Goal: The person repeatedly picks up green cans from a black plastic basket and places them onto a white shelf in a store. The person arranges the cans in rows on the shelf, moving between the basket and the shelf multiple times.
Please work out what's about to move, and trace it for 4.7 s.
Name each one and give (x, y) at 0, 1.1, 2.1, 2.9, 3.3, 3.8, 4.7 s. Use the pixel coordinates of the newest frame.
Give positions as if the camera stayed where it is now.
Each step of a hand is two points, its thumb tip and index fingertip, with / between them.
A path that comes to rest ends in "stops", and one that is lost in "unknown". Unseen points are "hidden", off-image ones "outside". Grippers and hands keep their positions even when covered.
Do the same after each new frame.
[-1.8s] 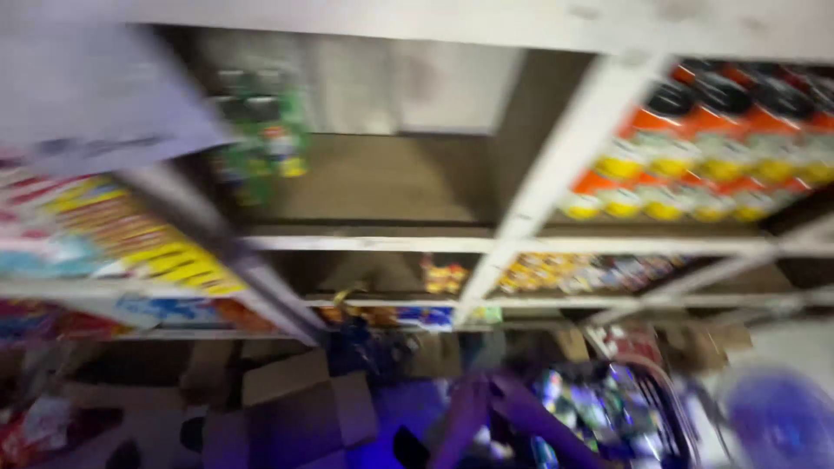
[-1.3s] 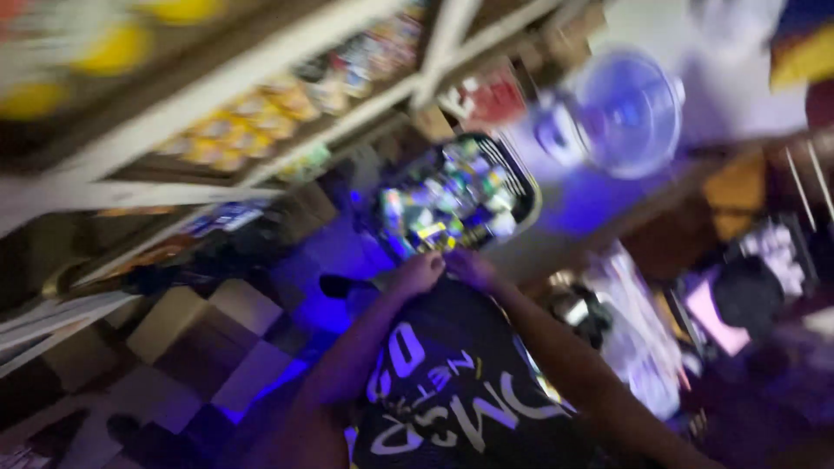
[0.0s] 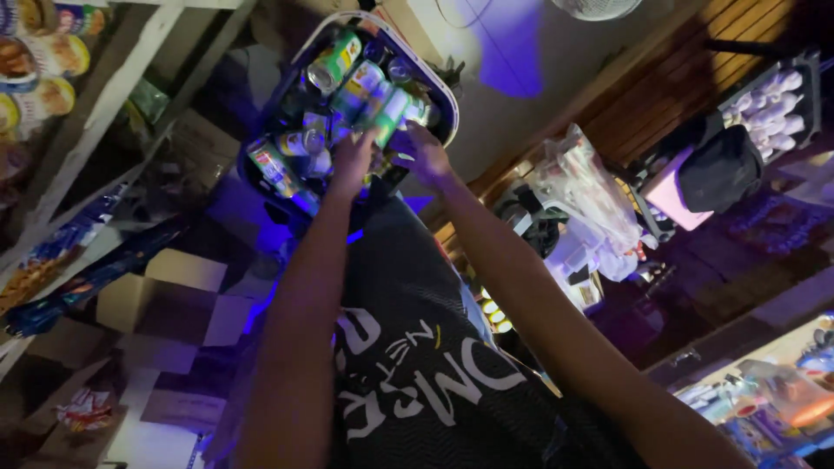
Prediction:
green Del Monte juice can: (387, 117) (252, 191) outside outside outside outside hidden
left hand: (381, 140)/(370, 129) (312, 196)/(274, 162) outside outside outside outside (264, 209)/(264, 194)
right hand: (409, 130)/(403, 121) (301, 190)/(271, 138) outside outside outside outside (289, 191)/(282, 178)

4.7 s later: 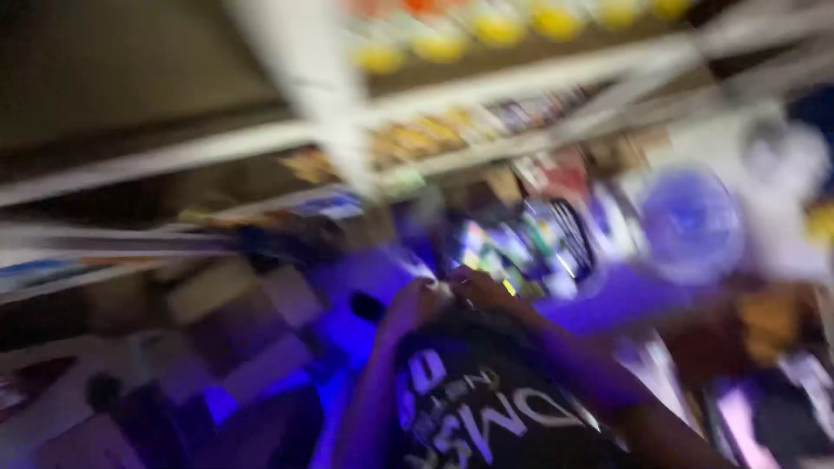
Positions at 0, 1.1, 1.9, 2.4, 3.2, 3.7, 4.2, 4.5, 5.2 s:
green Del Monte juice can: hidden (497, 245) (504, 265) (508, 250) (441, 232) (300, 184) outside outside outside
left hand: (428, 289)/(431, 280) (483, 258)/(495, 242) (493, 266)/(489, 256) (498, 276)/(488, 250) (445, 262)/(428, 237) (315, 218)/(284, 188) outside outside outside
right hand: (454, 288)/(451, 279) (504, 275)/(510, 261) (513, 276)/(499, 269) (515, 274)/(512, 253) (457, 261)/(449, 223) (328, 216)/(307, 174) outside outside outside

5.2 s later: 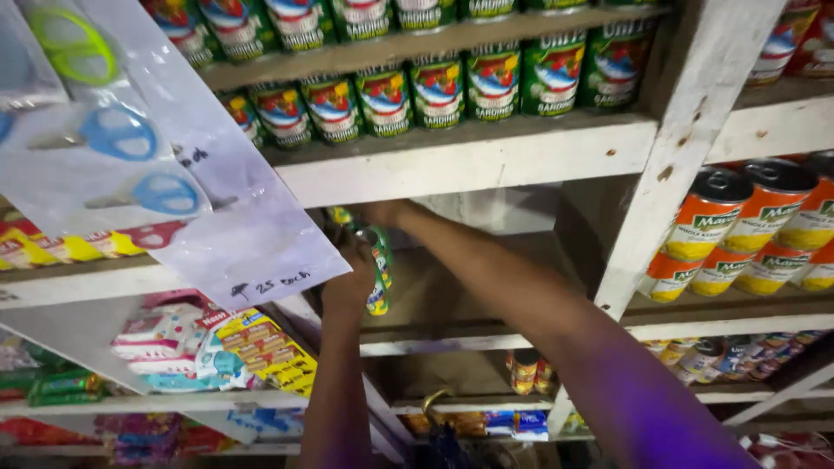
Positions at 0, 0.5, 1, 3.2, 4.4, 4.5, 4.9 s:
left hand: (361, 247)/(351, 247) (361, 242)/(349, 241) (364, 255)/(343, 247) outside outside outside outside
right hand: (345, 205)/(336, 187) (334, 207)/(331, 193) (334, 216)/(323, 202) outside outside outside outside

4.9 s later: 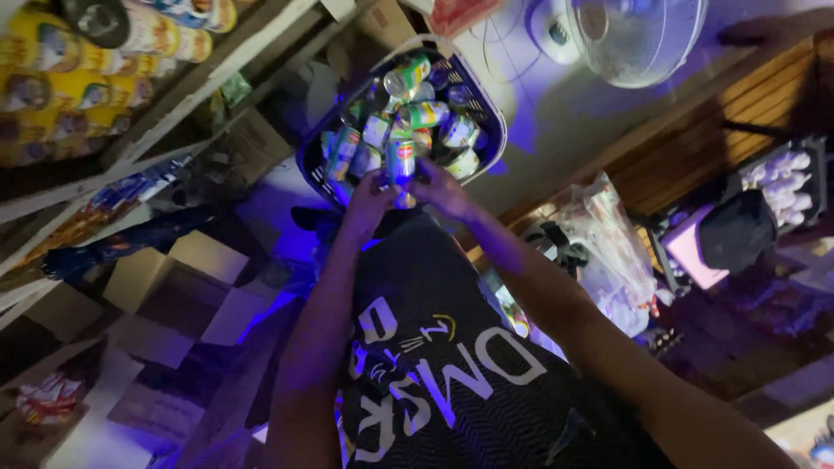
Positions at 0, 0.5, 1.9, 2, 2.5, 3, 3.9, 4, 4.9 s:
green Del Monte juice can: (400, 163) (338, 174) hidden hidden hidden hidden hidden hidden hidden
left hand: (396, 187)/(392, 169) (352, 190)/(340, 168) outside outside unknown
right hand: (404, 184)/(402, 165) (364, 200)/(354, 159) outside unknown

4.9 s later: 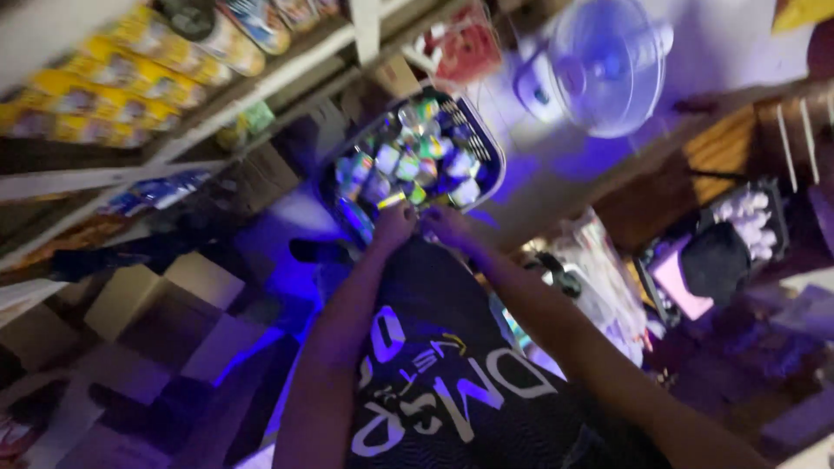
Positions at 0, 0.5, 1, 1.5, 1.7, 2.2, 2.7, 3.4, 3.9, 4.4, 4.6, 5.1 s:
green Del Monte juice can: hidden (436, 141) (432, 144) (437, 179) (428, 187) (405, 170) (363, 171) (234, 206) outside outside outside outside
left hand: (416, 211)/(411, 210) (422, 188)/(417, 175) (432, 161)/(424, 137) (431, 188)/(429, 187) (428, 205)/(423, 196) (412, 192)/(406, 181) (368, 198)/(352, 176) (250, 236)/(227, 223) outside outside outside outside
right hand: (421, 217)/(422, 218) (427, 186)/(429, 183) (437, 183)/(438, 180) (447, 177)/(440, 178) (429, 178)/(426, 174) (412, 175)/(403, 156) (375, 193)/(361, 166) (266, 224)/(237, 194) outside outside outside unknown

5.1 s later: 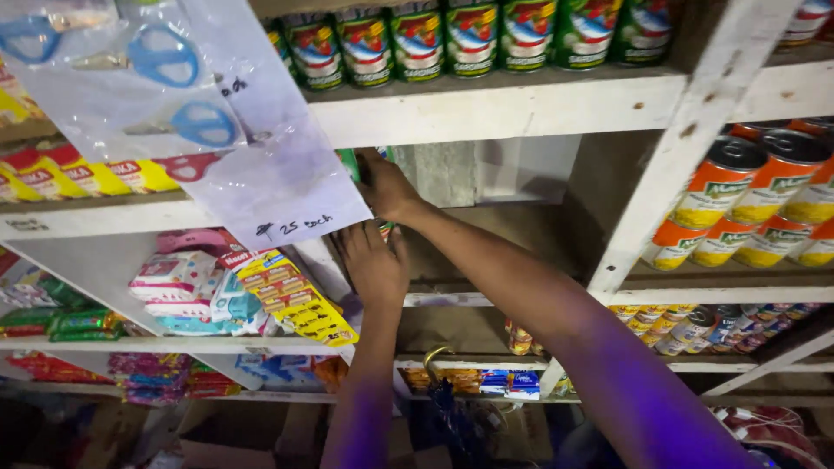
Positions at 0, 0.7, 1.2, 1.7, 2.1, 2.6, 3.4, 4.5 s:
green Del Monte juice can: hidden hidden hidden hidden hidden hidden outside (659, 451)
left hand: (396, 230)/(367, 216) (393, 233)/(362, 215) (434, 300)/(411, 281) outside outside outside outside outside/(632, 454)
right hand: (345, 184)/(347, 152) (337, 188)/(342, 167) (418, 250)/(421, 237) outside outside outside outside outside/(669, 438)

